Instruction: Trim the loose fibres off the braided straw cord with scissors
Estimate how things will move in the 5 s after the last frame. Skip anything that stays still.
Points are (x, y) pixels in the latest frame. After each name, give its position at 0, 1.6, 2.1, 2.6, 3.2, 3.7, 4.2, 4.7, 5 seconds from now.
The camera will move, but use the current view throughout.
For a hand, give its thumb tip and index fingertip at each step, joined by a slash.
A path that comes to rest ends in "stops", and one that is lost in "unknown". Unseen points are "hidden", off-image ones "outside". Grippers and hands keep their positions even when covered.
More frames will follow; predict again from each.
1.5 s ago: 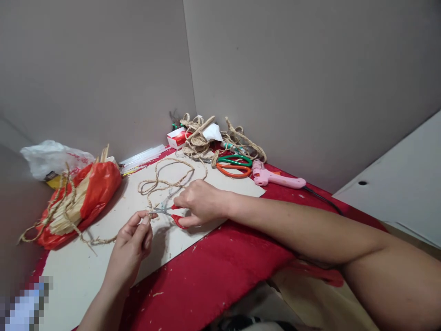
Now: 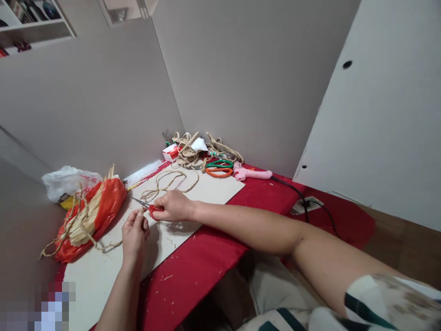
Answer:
small red-handled scissors: (149, 208) (159, 193) (157, 193) (156, 192) (156, 183) (157, 187) (156, 190) (151, 186) (170, 188)
long braided straw cord: (143, 210) (160, 203) (159, 204) (160, 206) (155, 209) (157, 211) (163, 213) (155, 206) (160, 207)
right hand: (155, 212)/(162, 212) (162, 200)/(169, 202) (160, 200)/(168, 202) (155, 199)/(165, 202) (152, 190)/(161, 195) (154, 191)/(163, 197) (154, 197)/(163, 202) (145, 195)/(161, 197) (164, 191)/(175, 199)

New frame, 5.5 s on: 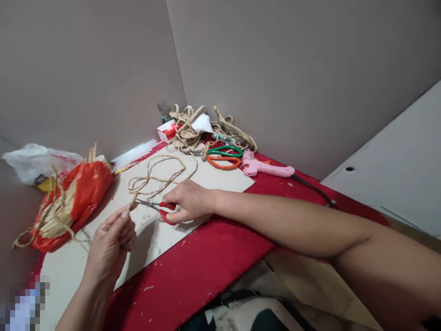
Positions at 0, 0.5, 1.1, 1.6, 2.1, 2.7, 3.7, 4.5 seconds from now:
small red-handled scissors: (157, 207) (159, 211) (161, 216) (162, 229) (162, 229) (161, 220) (162, 228) (163, 225)
long braided straw cord: (133, 203) (141, 210) (144, 219) (142, 229) (140, 230) (137, 222) (142, 228) (145, 226)
left hand: (132, 213)/(135, 210) (141, 218)/(143, 216) (141, 224)/(143, 223) (139, 230)/(144, 238) (135, 231)/(142, 235) (131, 226)/(139, 226) (138, 229)/(145, 233) (145, 228)/(149, 235)
right hand: (166, 219)/(175, 213) (170, 220)/(178, 210) (171, 223)/(178, 211) (173, 238)/(180, 223) (172, 237)/(181, 226) (172, 227)/(181, 217) (173, 233)/(181, 223) (174, 233)/(185, 224)

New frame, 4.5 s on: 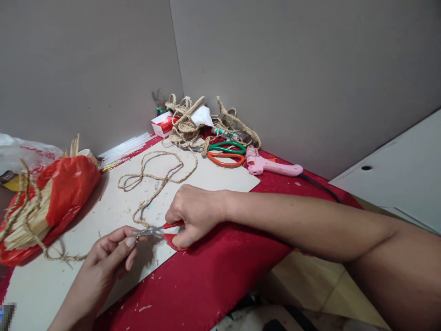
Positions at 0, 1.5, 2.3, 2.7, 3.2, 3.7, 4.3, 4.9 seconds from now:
small red-handled scissors: (160, 232) (153, 217) (154, 218) (152, 218) (153, 215) (153, 222) (152, 220) (153, 212)
long braided straw cord: (138, 234) (129, 218) (130, 218) (129, 219) (129, 218) (132, 220) (128, 220) (123, 218)
left hand: (138, 236)/(144, 243) (124, 229)/(131, 223) (131, 226)/(136, 219) (132, 229)/(134, 222) (129, 232)/(129, 220) (134, 230)/(132, 227) (130, 230)/(127, 223) (127, 228)/(123, 221)
right hand: (173, 241)/(185, 229) (166, 227)/(177, 215) (165, 221)/(177, 218) (165, 228)/(173, 214) (166, 221)/(173, 217) (167, 232)/(176, 217) (165, 230)/(174, 215) (164, 222)/(175, 211)

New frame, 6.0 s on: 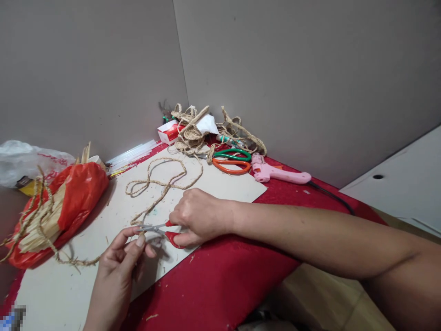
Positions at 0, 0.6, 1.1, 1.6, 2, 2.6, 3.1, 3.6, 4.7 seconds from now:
left hand: (143, 238)/(141, 232) (144, 234)/(140, 229) (141, 234)/(140, 235) (144, 240)/(141, 243) (134, 233)/(137, 230) (141, 239)/(138, 230) (142, 238)/(140, 231) (140, 238)/(138, 229) (145, 238)/(138, 227)
right hand: (173, 240)/(181, 225) (175, 239)/(183, 226) (177, 237)/(185, 228) (179, 234)/(187, 231) (177, 235)/(187, 230) (175, 242)/(182, 229) (176, 238)/(186, 228) (175, 233)/(185, 228) (172, 242)/(187, 232)

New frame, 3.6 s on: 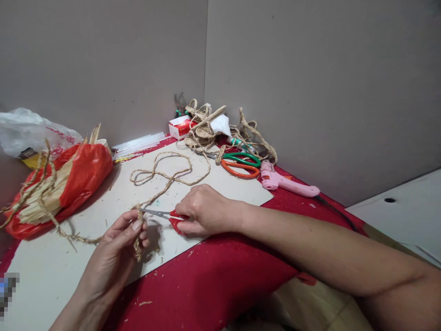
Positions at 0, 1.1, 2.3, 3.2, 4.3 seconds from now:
small red-handled scissors: (167, 216) (165, 217) (175, 183) (177, 185) (165, 221)
long braided straw cord: (140, 215) (143, 216) (173, 223) (168, 225) (142, 214)
left hand: (144, 223)/(141, 214) (149, 224)/(142, 213) (173, 242)/(172, 259) (158, 241)/(162, 234) (140, 222)/(139, 220)
right hand: (177, 224)/(187, 221) (174, 232)/(190, 224) (172, 199)/(184, 204) (168, 200)/(186, 204) (175, 233)/(183, 220)

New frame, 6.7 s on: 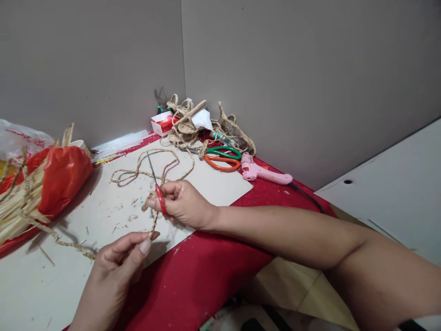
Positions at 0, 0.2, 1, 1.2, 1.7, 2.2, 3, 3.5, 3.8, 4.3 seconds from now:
small red-handled scissors: (157, 187) (154, 191) (145, 214) (146, 213) (147, 201) (146, 206) (146, 197) (144, 210) (143, 211) (140, 223)
long braided straw cord: (153, 227) (150, 229) (122, 218) (122, 218) (120, 216) (121, 214) (120, 212) (117, 214) (113, 212) (118, 220)
left hand: (148, 244)/(150, 237) (144, 242)/(152, 239) (122, 227)/(121, 239) (124, 227)/(122, 234) (123, 226)/(126, 215) (127, 227)/(128, 212) (122, 230)/(123, 211) (122, 225)/(123, 215) (117, 225)/(115, 222) (117, 230)/(118, 232)
right hand: (139, 208)/(160, 208) (140, 208)/(160, 208) (155, 227)/(164, 209) (155, 226)/(165, 210) (156, 212)/(163, 203) (157, 212)/(165, 207) (153, 209)/(162, 201) (153, 222)/(161, 206) (154, 217)/(161, 210) (150, 235)/(157, 213)

